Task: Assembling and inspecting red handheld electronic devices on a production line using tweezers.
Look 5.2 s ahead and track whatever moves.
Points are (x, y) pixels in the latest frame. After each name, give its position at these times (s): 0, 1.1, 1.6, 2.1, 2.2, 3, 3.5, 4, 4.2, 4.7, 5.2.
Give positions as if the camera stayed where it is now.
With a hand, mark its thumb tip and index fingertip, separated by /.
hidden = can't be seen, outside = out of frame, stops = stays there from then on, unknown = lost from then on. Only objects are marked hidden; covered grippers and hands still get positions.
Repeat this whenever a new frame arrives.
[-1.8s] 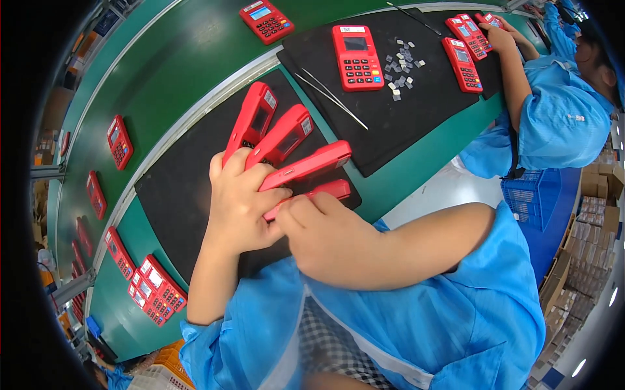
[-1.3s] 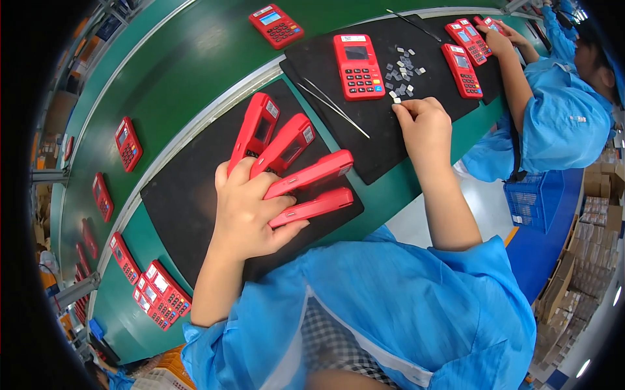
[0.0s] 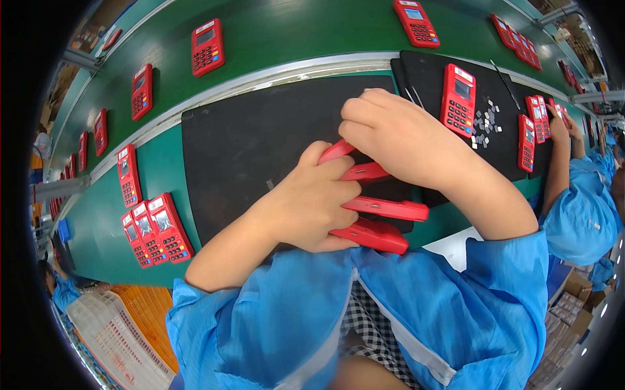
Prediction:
bunch of four red handheld terminals: (376, 192) (354, 178) (348, 184) (349, 185) (349, 184) (344, 179) (349, 174) (347, 171) (345, 173) (347, 168) (343, 159)
metal tweezers: (414, 97) (442, 97) (344, 66) (338, 80) (326, 78) (369, 96) (414, 148) (400, 188) (394, 163) (402, 191) (366, 176)
left hand: (346, 241)/(339, 223) (330, 232)/(319, 216) (333, 241)/(326, 222) (337, 240)/(323, 224) (336, 239)/(322, 223) (334, 234)/(323, 219) (333, 234)/(325, 215) (335, 230)/(322, 214) (338, 231)/(323, 214) (335, 228)/(328, 207) (337, 222)/(326, 205)
right hand: (361, 144)/(353, 135) (439, 125)/(440, 124) (328, 106)/(320, 90) (320, 121)/(312, 105) (319, 119)/(314, 103) (346, 138)/(340, 122) (380, 173)/(381, 157) (356, 196)/(353, 190) (370, 185)/(367, 173) (354, 211)/(355, 203) (361, 200)/(357, 183)

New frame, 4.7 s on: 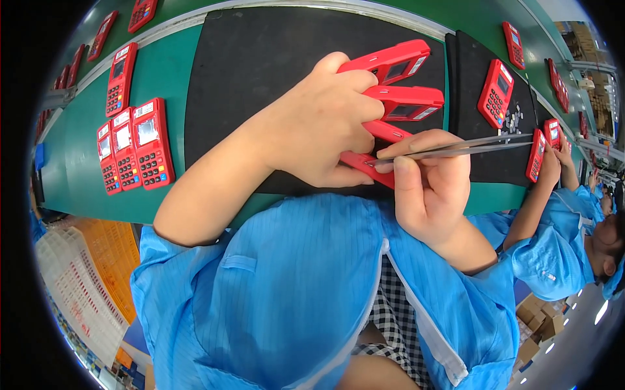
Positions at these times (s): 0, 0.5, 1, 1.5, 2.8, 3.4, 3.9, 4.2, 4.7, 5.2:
bunch of four red handheld terminals: (391, 112) (389, 101) (380, 98) (325, 73) (316, 74) (320, 69) stops
metal tweezers: (454, 149) (417, 123) (475, 111) (477, 134) stops
left hand: (351, 176)/(350, 151) (355, 170)/(349, 148) (328, 90)/(360, 108) (253, 47)/(277, 66) (232, 97)/(209, 93) (278, 121)/(271, 92) (311, 128)/(305, 75) (308, 133)/(300, 76) stops
right hand: (390, 158)/(396, 149) (399, 149)/(403, 129) (452, 127)/(463, 112) (408, 74)/(406, 66) (390, 131)/(413, 98) (374, 136)/(397, 93) (347, 146)/(373, 89) (345, 150)/(367, 90) (342, 148)/(366, 90) (347, 152)/(371, 93)

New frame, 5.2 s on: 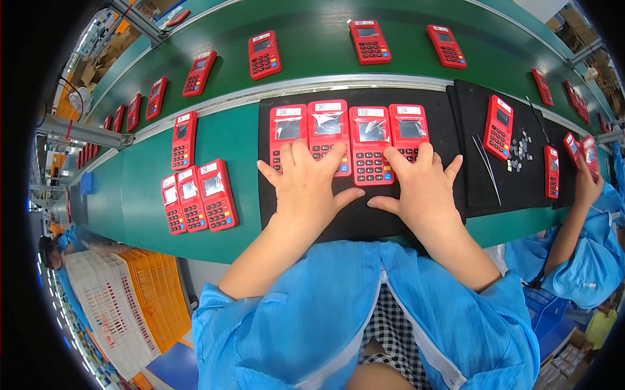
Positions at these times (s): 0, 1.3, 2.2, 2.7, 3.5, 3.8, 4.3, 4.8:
bunch of four red handheld terminals: (350, 138) (350, 138) (350, 138) (350, 138) (321, 149) (382, 105) (531, 82) (521, 69)
black work mat: (359, 164) (359, 164) (359, 164) (359, 164) (335, 170) (389, 147) (525, 107) (512, 97)
left hand: (349, 194)/(335, 145) (350, 194)/(337, 145) (352, 195)/(338, 146) (309, 189)/(283, 144) (230, 181)/(234, 171) (245, 142)/(251, 125) (491, 59)/(483, 62) (464, 64)/(465, 68)
right hand: (380, 205)/(393, 153) (381, 206)/(394, 152) (382, 206)/(393, 152) (425, 204)/(450, 166) (410, 188)/(441, 166) (488, 160)/(493, 144) (570, 123)/(573, 122) (561, 97)/(563, 93)

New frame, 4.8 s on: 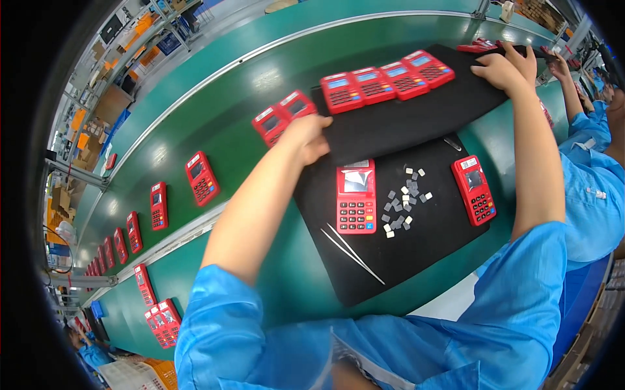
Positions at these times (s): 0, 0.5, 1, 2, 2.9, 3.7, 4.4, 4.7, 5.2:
bunch of four red handheld terminals: (387, 82) (333, 92) stops
black work mat: (410, 109) (392, 106) (253, 261) (262, 277) stops
bunch of four red handheld terminals: hidden hidden hidden (224, 181) (219, 291) (226, 295) (276, 293) stops
small SIM card: hidden hidden hidden hidden hidden hidden (413, 226) (395, 218) hidden
left hand: (325, 118)/(334, 119) (296, 117)/(300, 122) (183, 303)/(184, 298) (201, 199)/(226, 185) (227, 323)/(218, 312) (240, 335)/(232, 320) (259, 331)/(262, 320) (261, 329)/(264, 317) (276, 328)/(273, 317)
right hand: (469, 70)/(471, 61) (474, 72)/(483, 65) (313, 267)/(316, 217) (237, 169)/(246, 176) (197, 251)/(209, 243) (190, 249)/(205, 237) (409, 231)/(413, 227) (400, 222)/(409, 221) (274, 278)/(272, 275)

